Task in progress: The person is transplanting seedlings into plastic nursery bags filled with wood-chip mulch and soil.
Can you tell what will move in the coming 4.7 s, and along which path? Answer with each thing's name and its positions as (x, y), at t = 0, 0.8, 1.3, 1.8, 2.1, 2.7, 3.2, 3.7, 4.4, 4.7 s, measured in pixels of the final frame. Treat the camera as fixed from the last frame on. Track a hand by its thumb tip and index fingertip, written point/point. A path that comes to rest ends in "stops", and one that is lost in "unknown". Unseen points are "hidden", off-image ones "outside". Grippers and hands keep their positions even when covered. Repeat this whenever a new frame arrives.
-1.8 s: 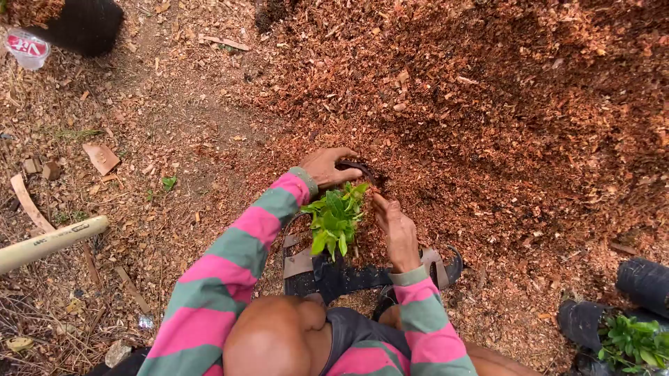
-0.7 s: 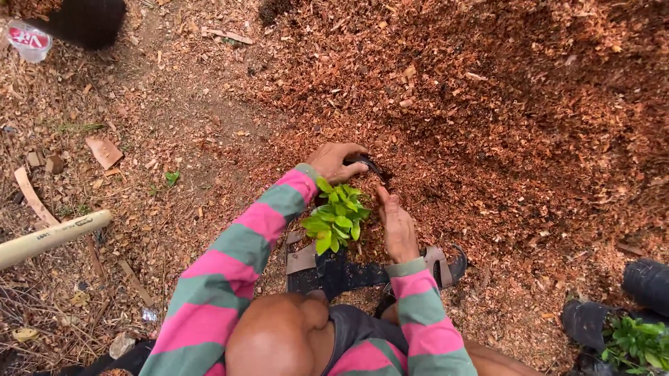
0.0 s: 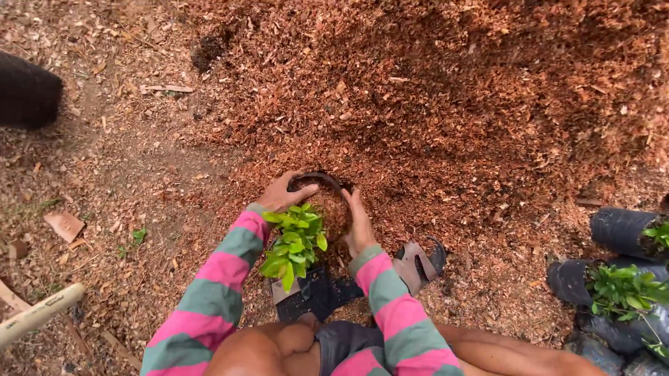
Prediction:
green seedling in black nursery bag: (309, 223) (312, 216) (310, 215) (309, 217) (311, 226) (313, 225) (310, 215) (313, 204) (305, 213) (310, 216)
left hand: (314, 183)/(305, 174) (315, 169)/(316, 159) (297, 221)/(270, 185) (303, 226)/(305, 208) (301, 219)/(306, 208) (299, 204)/(296, 180) (292, 175)/(289, 162) (286, 188)/(259, 175) (298, 182)/(298, 179) (304, 185)/(307, 173)
right hand: (362, 185)/(341, 183) (377, 181)/(355, 187) (388, 161)/(442, 132) (334, 212)/(331, 166) (311, 210)/(296, 184) (327, 192)/(318, 188) (330, 190)/(339, 171) (356, 216)/(346, 194) (329, 215)/(323, 197) (329, 210)/(320, 198)

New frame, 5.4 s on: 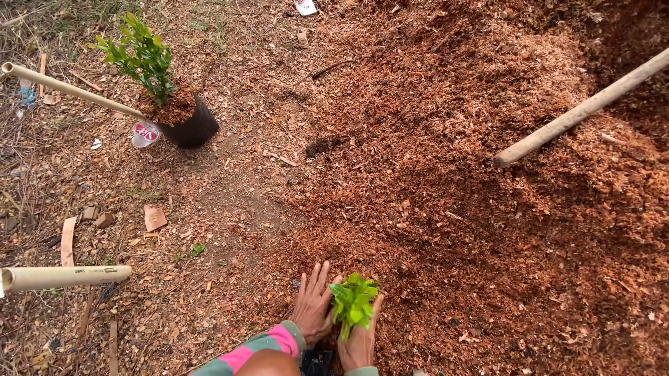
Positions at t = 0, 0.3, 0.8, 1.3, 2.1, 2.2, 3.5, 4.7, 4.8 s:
green seedling in black nursery bag: (351, 301) (355, 302) (351, 285) (347, 282) (345, 294) (341, 306) (336, 283) (343, 297) (345, 286)
left hand: (338, 308)/(341, 278) (325, 263)/(325, 242) (320, 269)/(321, 276) (327, 251)/(319, 234) (312, 277)/(301, 288) (310, 278)/(302, 289) (322, 250)/(320, 247) (342, 260)/(343, 249) (339, 261)/(332, 246)
right hand: (346, 316)/(352, 293) (386, 306)/(413, 301) (408, 279)/(403, 269) (374, 285)/(383, 269) (373, 300)/(373, 299) (370, 303)/(368, 298) (382, 273)/(365, 263) (357, 272)/(372, 273) (359, 276)/(374, 275)

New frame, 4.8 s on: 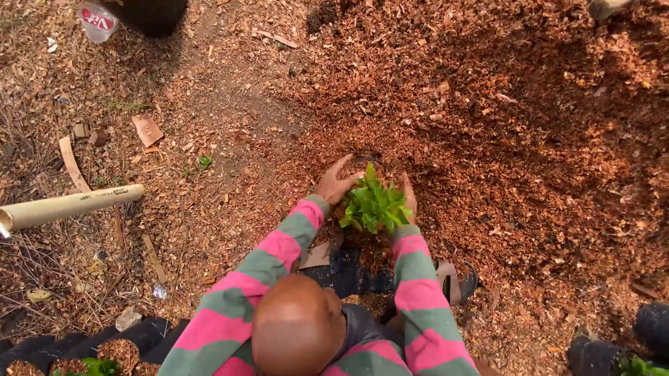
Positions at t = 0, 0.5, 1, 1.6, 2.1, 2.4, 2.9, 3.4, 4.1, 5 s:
green seedling in black nursery bag: (371, 203) (363, 208) (341, 205) (273, 80) outside outside outside hidden hidden (219, 55)
stack of flat black plastic bags: (347, 275) (347, 275) (347, 275) (347, 275) (347, 275) (347, 275) (347, 275) (347, 275) (347, 275) (332, 309)
left hand: (362, 177)/(352, 157) (348, 173)/(349, 162) (332, 173)/(336, 165) (191, 114)/(201, 112) (188, 144)/(164, 138) (191, 142)/(167, 137) (194, 144)/(169, 137) (188, 134)/(159, 126) (357, 246)/(343, 216) (356, 278)/(356, 256)
right hand: (387, 192)/(402, 185) (416, 188)/(397, 172) (407, 187)/(388, 180) (341, 114)/(333, 120) outside/(211, 14) outside outside/(202, 0) (300, 149)/(296, 120) (359, 235)/(353, 218) (345, 293)/(340, 289)

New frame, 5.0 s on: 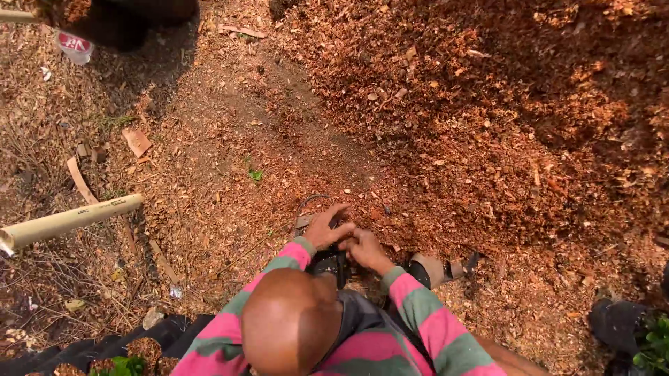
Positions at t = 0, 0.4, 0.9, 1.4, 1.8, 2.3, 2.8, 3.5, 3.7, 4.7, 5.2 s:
black plastic nursery bag: hidden hidden (336, 218) (398, 176) (370, 178) (375, 181) (374, 191) (366, 203) (366, 204) (370, 196) (353, 170)
stack of flat black plastic bags: (332, 259) (347, 275) (323, 241) (309, 201) (294, 186) stops
left hand: (349, 225)/(349, 208) (343, 253)/(345, 249) (331, 189)/(329, 194) (290, 212)/(285, 207) (357, 191)/(364, 178) (361, 204)/(361, 196) (372, 207)/(369, 187) (360, 197)/(360, 189) (364, 204)/(361, 199) (341, 201)/(341, 177) (304, 168)/(302, 132)
right hand: (344, 245)/(340, 243) (377, 221)/(383, 209) (334, 224)/(341, 219) (428, 178)/(421, 178) (369, 193)/(362, 183) (360, 205)/(364, 181) (376, 200)/(381, 196) (370, 203)/(382, 191) (369, 204)/(376, 197) (394, 198)/(401, 208) (395, 185)/(415, 163)

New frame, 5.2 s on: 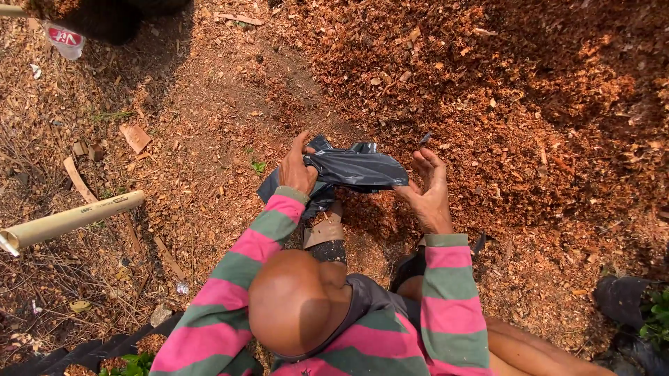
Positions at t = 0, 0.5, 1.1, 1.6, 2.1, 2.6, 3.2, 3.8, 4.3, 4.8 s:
black plastic nursery bag: (355, 169) (363, 157) (382, 153) (365, 150) (365, 165) (372, 165) (363, 147) (373, 141) (372, 151) (381, 167)
yellow leaf: hidden hidden (479, 153) (358, 133) (358, 133) hidden hidden hidden hidden hidden
left hand: (306, 168)/(304, 132) (340, 179)/(348, 149) (375, 169)/(371, 145) (341, 173)/(340, 143) (342, 154)/(344, 144) (338, 158)/(342, 144) (344, 152)/(331, 138) (344, 158)/(346, 142) (343, 162)/(332, 139) (371, 145)/(373, 124)
right hand: (398, 185)/(418, 163) (458, 179)/(473, 157) (455, 169)/(480, 155) (462, 166)/(531, 155) (434, 183)/(458, 165) (359, 221)/(357, 216) (437, 164)/(441, 127) (356, 150)/(375, 139) (414, 233)/(414, 218) (433, 166)/(437, 149)

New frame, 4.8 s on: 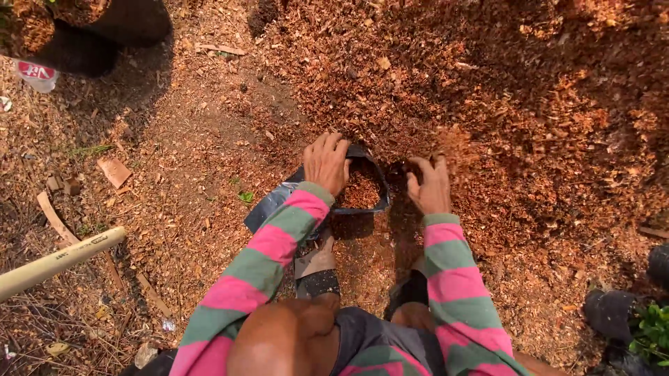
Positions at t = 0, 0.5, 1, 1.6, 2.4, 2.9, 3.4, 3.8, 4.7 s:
black plastic nursery bag: (359, 183) (357, 180) (361, 170) (349, 166) (367, 193) (366, 204) (359, 221) (364, 202) (378, 205)
left hand: (346, 161)/(346, 140) (340, 155)/(341, 145) (335, 145)/(343, 142) (303, 175)/(320, 145) (351, 191)/(330, 161) (319, 194)/(317, 186) (317, 221)/(311, 229) (347, 207)/(328, 173) (365, 189)/(373, 163)
right hand: (411, 175)/(414, 158) (413, 157)/(431, 126) (340, 184)/(350, 162) (421, 194)/(416, 172) (386, 200)/(404, 184) (412, 224)/(413, 235) (406, 240)/(409, 244) (362, 242)/(356, 225) (348, 217)/(353, 202)

